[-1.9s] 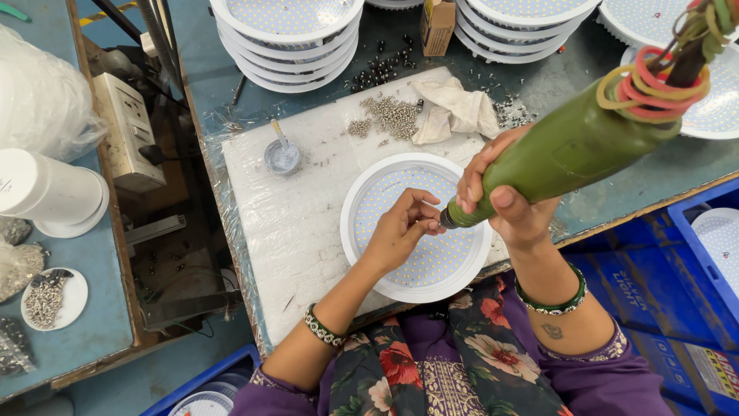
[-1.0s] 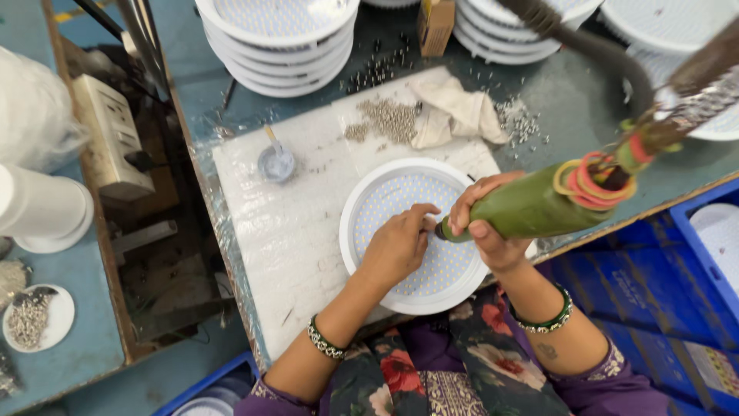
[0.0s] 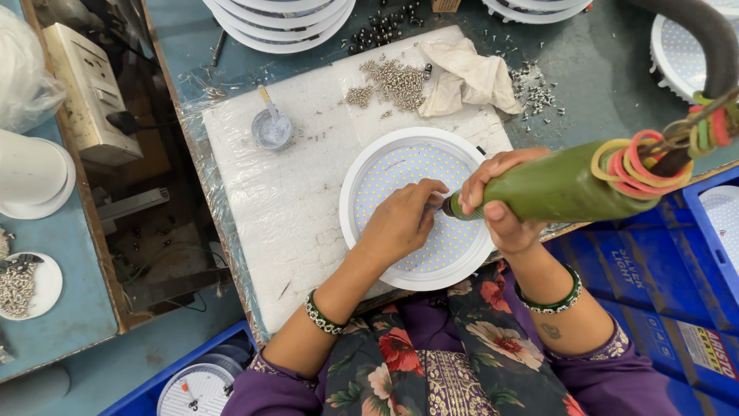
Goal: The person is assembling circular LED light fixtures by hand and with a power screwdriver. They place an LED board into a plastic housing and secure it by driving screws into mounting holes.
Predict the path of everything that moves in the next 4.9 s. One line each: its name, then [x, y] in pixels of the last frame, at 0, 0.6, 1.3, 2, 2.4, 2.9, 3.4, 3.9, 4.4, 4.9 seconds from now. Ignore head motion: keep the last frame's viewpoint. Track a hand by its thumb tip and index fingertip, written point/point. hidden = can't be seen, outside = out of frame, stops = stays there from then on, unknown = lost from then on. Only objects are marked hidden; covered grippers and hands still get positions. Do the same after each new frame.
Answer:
green electric screwdriver: [554, 187] [541, 182] [531, 179] [527, 178] [519, 181] [523, 180] [549, 165] [549, 168] [572, 162] [601, 164]
left hand: [432, 212]/[441, 189] [434, 216]/[441, 186] [433, 236]/[427, 188] [432, 237]/[427, 189] [433, 237]/[428, 191] [432, 240]/[428, 193] [432, 243]/[428, 193] [433, 248]/[428, 194] [435, 230]/[433, 211] [422, 215]/[418, 209]
right hand: [489, 207]/[501, 166] [476, 204]/[489, 164] [469, 202]/[481, 163] [461, 195]/[475, 166] [455, 199]/[470, 172] [458, 191]/[466, 180] [482, 188]/[493, 157] [481, 194]/[493, 161] [500, 189]/[513, 158] [525, 198]/[527, 160]

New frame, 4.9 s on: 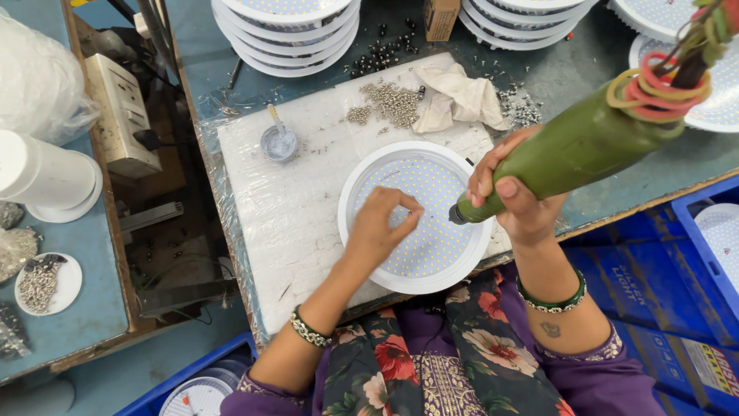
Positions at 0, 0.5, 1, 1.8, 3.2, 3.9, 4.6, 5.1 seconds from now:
green electric screwdriver: [568, 151] [573, 151] [572, 156] [553, 147] [517, 157] [543, 143] [559, 157] [556, 156]
left hand: [418, 212]/[414, 207] [434, 222]/[429, 200] [434, 221]/[432, 192] [440, 231]/[423, 178] [439, 230]/[430, 188] [437, 230]/[427, 189] [428, 226]/[427, 216] [432, 224]/[438, 223]
right hand: [502, 183]/[507, 152] [505, 187]/[504, 151] [499, 193]/[501, 155] [488, 182]/[490, 146] [458, 185]/[465, 155] [471, 178]/[478, 148] [494, 191]/[503, 157] [489, 189]/[497, 159]

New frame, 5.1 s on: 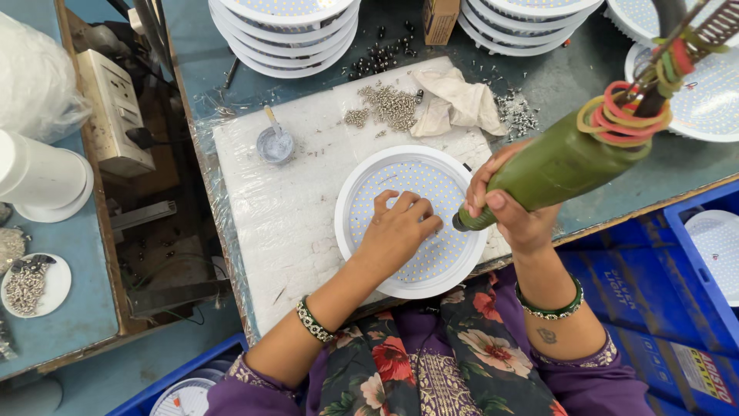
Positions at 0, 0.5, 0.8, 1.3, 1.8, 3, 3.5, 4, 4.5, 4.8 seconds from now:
green electric screwdriver: [557, 165] [570, 162] [575, 160] [578, 161] [577, 159] [569, 168] [579, 170] [578, 169] [575, 172] [559, 175]
left hand: [429, 230]/[435, 229] [437, 228]/[437, 225] [425, 221]/[423, 214] [430, 221]/[430, 214] [430, 219]/[427, 201] [432, 219]/[426, 186] [431, 217]/[424, 187] [431, 220]/[426, 189] stops
right hand: [490, 197]/[497, 166] [500, 193]/[504, 163] [501, 195]/[506, 163] [504, 192]/[505, 157] [504, 194]/[507, 156] [496, 200]/[502, 163] [510, 199]/[510, 166] [510, 199]/[509, 166] [503, 200]/[507, 167] [497, 202]/[503, 165]

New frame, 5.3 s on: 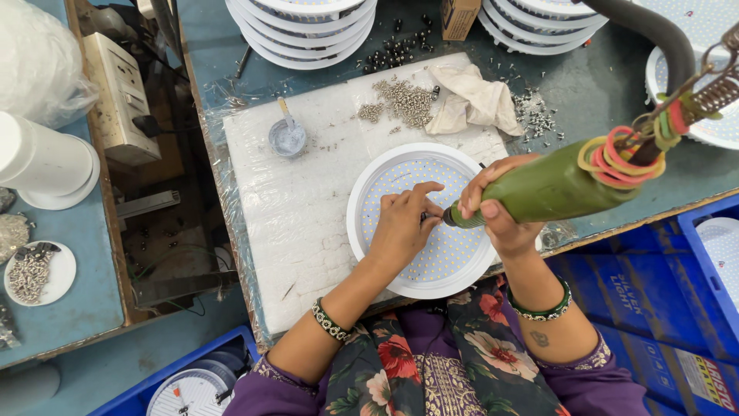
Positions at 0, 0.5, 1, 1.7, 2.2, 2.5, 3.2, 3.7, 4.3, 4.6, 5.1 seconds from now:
green electric screwdriver: [545, 187] [531, 192] [515, 191] [522, 183] [541, 177] [626, 153] [604, 171] [583, 188] [585, 199] [577, 200] [522, 209]
left hand: [439, 220]/[440, 188] [439, 221]/[440, 189] [437, 220]/[441, 188] [440, 223]/[441, 188] [439, 219]/[436, 189] [383, 144]/[381, 138] [380, 166]/[378, 160] [427, 242]/[427, 231] [433, 245]/[428, 216] [432, 244]/[429, 215] [423, 240]/[422, 206]
right hand: [485, 204]/[494, 173] [473, 206]/[486, 177] [457, 203]/[470, 179] [464, 191]/[477, 179] [479, 192]/[490, 173] [548, 183]/[554, 159] [534, 199]/[540, 169] [507, 221]/[510, 180] [511, 231]/[511, 189] [508, 235]/[508, 192] [463, 230]/[474, 199]

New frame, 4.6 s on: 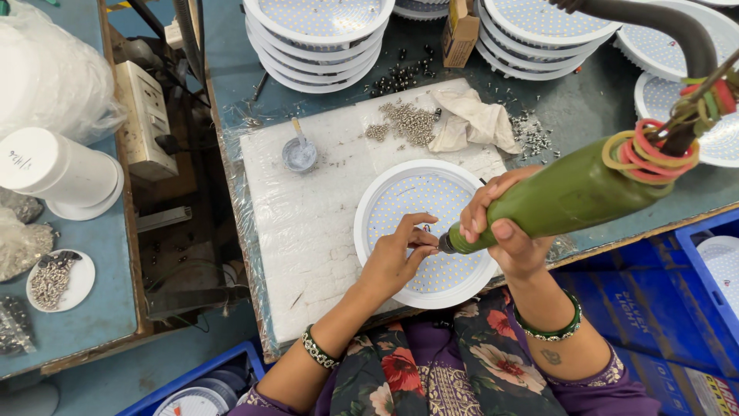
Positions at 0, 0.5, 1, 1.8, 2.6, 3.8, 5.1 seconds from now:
green electric screwdriver: [559, 194] [513, 207] [502, 215] [480, 200] [600, 161] [534, 168] [518, 173]
left hand: [433, 249]/[430, 221] [424, 246]/[423, 212] [420, 244]/[424, 213] [417, 236]/[415, 209] [394, 151]/[391, 141] [416, 225]/[416, 219] [415, 233]/[406, 204]
right hand: [498, 226]/[499, 190] [459, 226]/[469, 199] [450, 230]/[461, 205] [430, 214]/[440, 202] [537, 180]/[546, 163] [473, 198]/[479, 172] [458, 200]/[464, 170]

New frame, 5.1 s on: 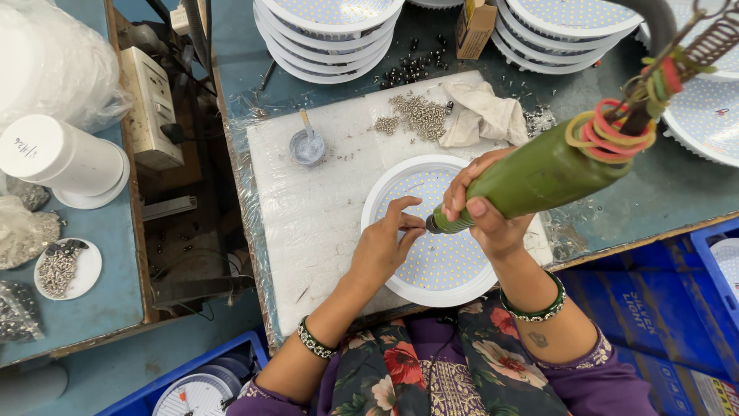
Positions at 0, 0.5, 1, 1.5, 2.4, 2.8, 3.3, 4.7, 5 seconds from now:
green electric screwdriver: [536, 176] [516, 170] [496, 176] [475, 168] [634, 131] [653, 170] [643, 174] [565, 128] [519, 113]
small silver screw: hidden hidden hidden hidden hidden hidden hidden [451, 188] [439, 176]
left hand: [422, 231]/[414, 202] [418, 226]/[410, 193] [411, 222]/[412, 188] [410, 219]/[410, 188] [404, 175]/[401, 171] [413, 143]/[410, 138] [435, 169]/[440, 162] [450, 192]/[448, 159] [438, 179]/[442, 143]
right hand: [472, 202]/[478, 170] [455, 199]/[465, 169] [437, 193]/[448, 170] [422, 184]/[431, 176] [567, 146]/[577, 137] [572, 188]/[582, 174] [572, 196]/[576, 171] [504, 154]/[511, 129] [471, 124]/[479, 115]

